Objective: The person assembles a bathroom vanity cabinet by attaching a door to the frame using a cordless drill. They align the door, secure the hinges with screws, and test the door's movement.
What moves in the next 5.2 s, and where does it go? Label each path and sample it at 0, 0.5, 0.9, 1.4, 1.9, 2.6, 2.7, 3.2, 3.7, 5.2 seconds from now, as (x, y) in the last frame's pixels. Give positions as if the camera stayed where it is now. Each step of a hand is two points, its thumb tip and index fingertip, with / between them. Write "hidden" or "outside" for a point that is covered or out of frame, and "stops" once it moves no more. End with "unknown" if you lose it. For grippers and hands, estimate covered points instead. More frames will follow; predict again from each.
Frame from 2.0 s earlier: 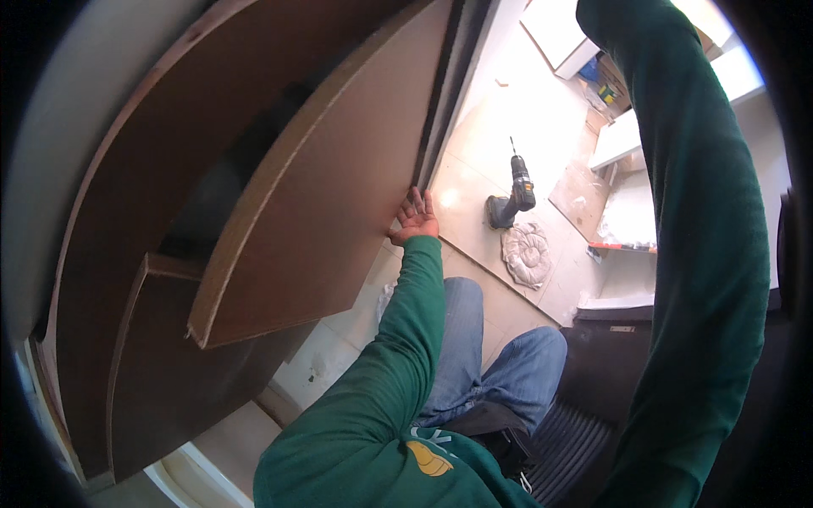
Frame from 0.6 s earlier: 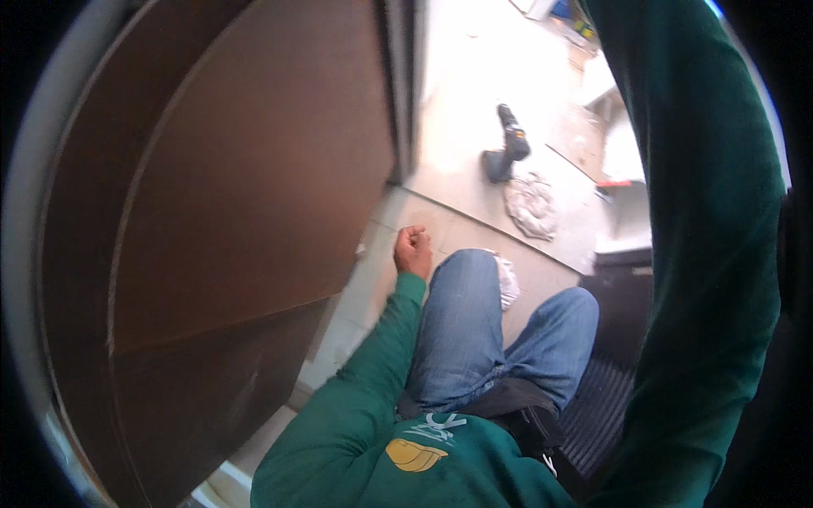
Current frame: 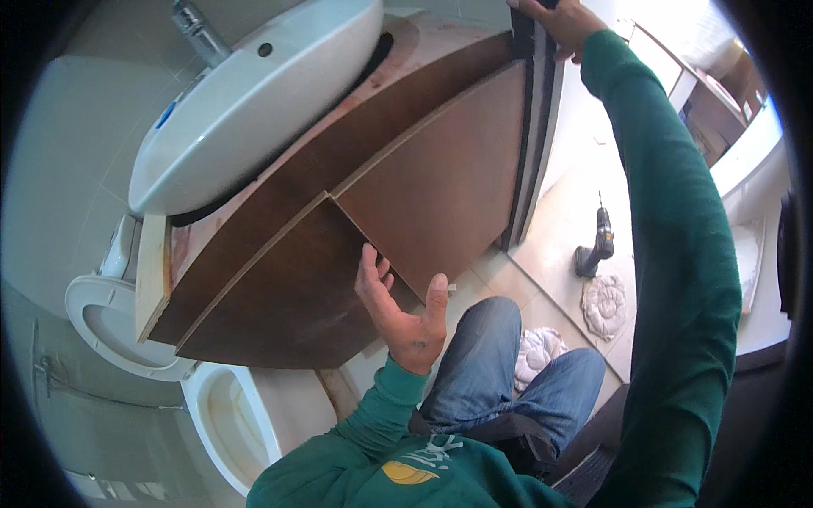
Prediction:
brown cabinet door with white inner face: (442, 178) (442, 184) (476, 196) (511, 180) (532, 187) (572, 182) (572, 177) (576, 184) stops
brown cabinet door with white inner face: (292, 298) (292, 298) (292, 298) (292, 298) (292, 298) (292, 298) (292, 298) (292, 298) (293, 300) (289, 438)
left hand: (438, 281)/(367, 249) (406, 260)/(368, 242) (449, 287)/(417, 274) (527, 308)/(511, 282) (561, 308)/(535, 300) (620, 296)/(605, 266) (615, 282)/(600, 254) (552, 280)/(553, 276) (415, 293)/(406, 289) (394, 391)/(395, 392)
right hand: (512, 4)/(564, 15) (497, 0)/(556, 11) outside/(553, 9) (504, 3)/(558, 9) (507, 1)/(571, 6) outside/(566, 13) outside/(556, 12) outside/(563, 14) (500, 4)/(556, 27) (636, 207)/(630, 204)

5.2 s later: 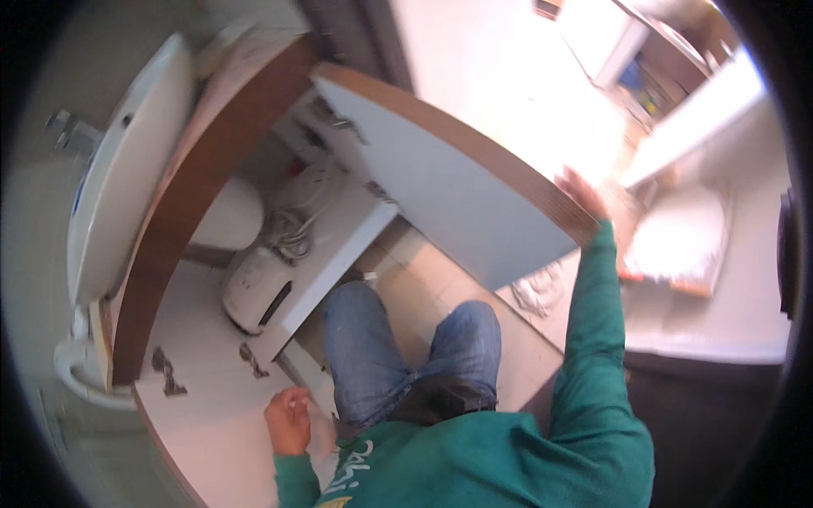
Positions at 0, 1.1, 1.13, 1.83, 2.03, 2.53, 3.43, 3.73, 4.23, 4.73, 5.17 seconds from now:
brown cabinet door with white inner face: (222, 444) (194, 419) stops
gray and yellow cordless drill: hidden (588, 301) (591, 306) (633, 379) (619, 401) (553, 379) (399, 287) (338, 256) (308, 221) stops
left hand: (302, 396)/(305, 396) (398, 286)/(400, 266) (413, 299)/(418, 276) (565, 401)/(587, 376) (542, 426)/(554, 397) (435, 445)/(405, 382) (314, 293)/(315, 238) (287, 173)/(323, 166) (298, 136)/(327, 129) (307, 132)/(330, 129) (301, 138)/(321, 136)
right hand: (556, 179)/(554, 172) (598, 306)/(596, 302) (600, 313)/(598, 309) (612, 458)/(637, 411) outside/(606, 457) (399, 429)/(421, 375) (344, 336)/(349, 276) (318, 303)/(320, 242) (303, 270)/(314, 218) (301, 256)/(314, 218) (302, 259)/(309, 219)

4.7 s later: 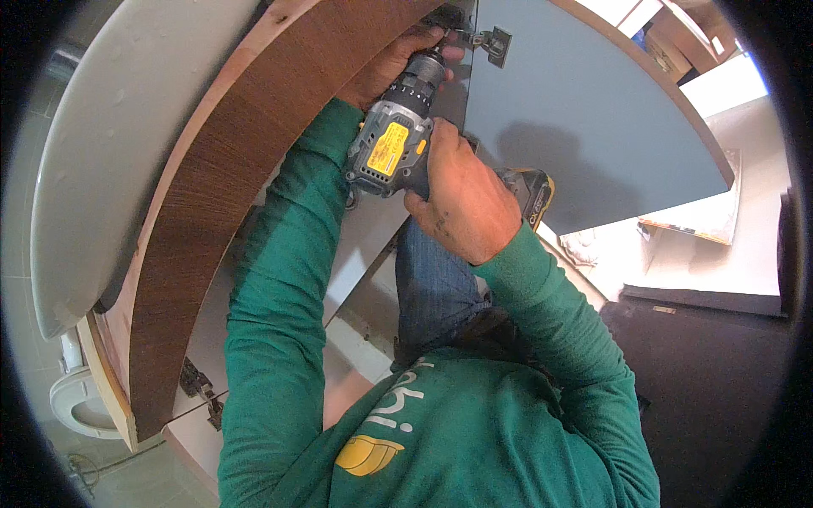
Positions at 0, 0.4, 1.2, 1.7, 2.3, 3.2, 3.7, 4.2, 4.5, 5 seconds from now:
gray and yellow cordless drill: (406, 142) (400, 149) (405, 144) (467, 245) (418, 215) (398, 157) (379, 139) (382, 126) stops
left hand: (443, 35)/(457, 41) (429, 41)/(436, 48) (449, 34)/(461, 45) outside/(448, 7) (371, 101)/(409, 111) (421, 47)/(446, 48) (384, 47)/(426, 39) (380, 40)/(426, 36) (378, 32)/(425, 31) (382, 31)/(432, 34)
right hand: (418, 193)/(443, 142) (418, 197)/(434, 143) (421, 200)/(440, 127) (478, 286)/(478, 222) (446, 265)/(462, 205) (430, 195)/(442, 164) (387, 195)/(417, 153) (387, 177)/(416, 137) stops

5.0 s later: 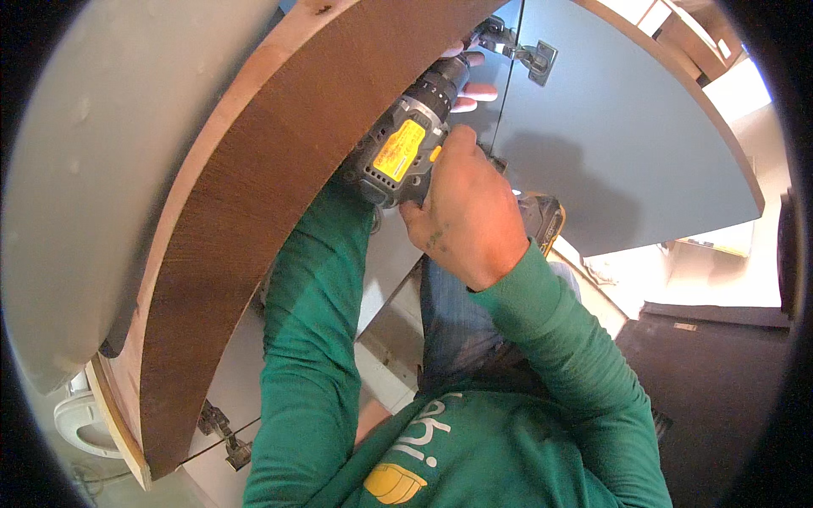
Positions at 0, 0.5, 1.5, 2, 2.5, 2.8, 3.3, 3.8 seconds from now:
gray and yellow cordless drill: (410, 145) (407, 151) (397, 145) (399, 145) (421, 149) (427, 151) (431, 151) (404, 142)
left hand: (415, 41)/(466, 47) (358, 103)/(398, 93) (364, 113)/(372, 96) (382, 112)/(370, 90) (405, 146)/(409, 134) (430, 144)/(427, 134) (419, 136)/(437, 133) (370, 117)/(385, 100)
right hand: (418, 202)/(454, 161) (418, 200)/(455, 154) (400, 198)/(433, 163) (402, 200)/(437, 161) (424, 204)/(459, 155) (434, 214)/(463, 149) (437, 210)/(475, 146) (404, 197)/(441, 154)

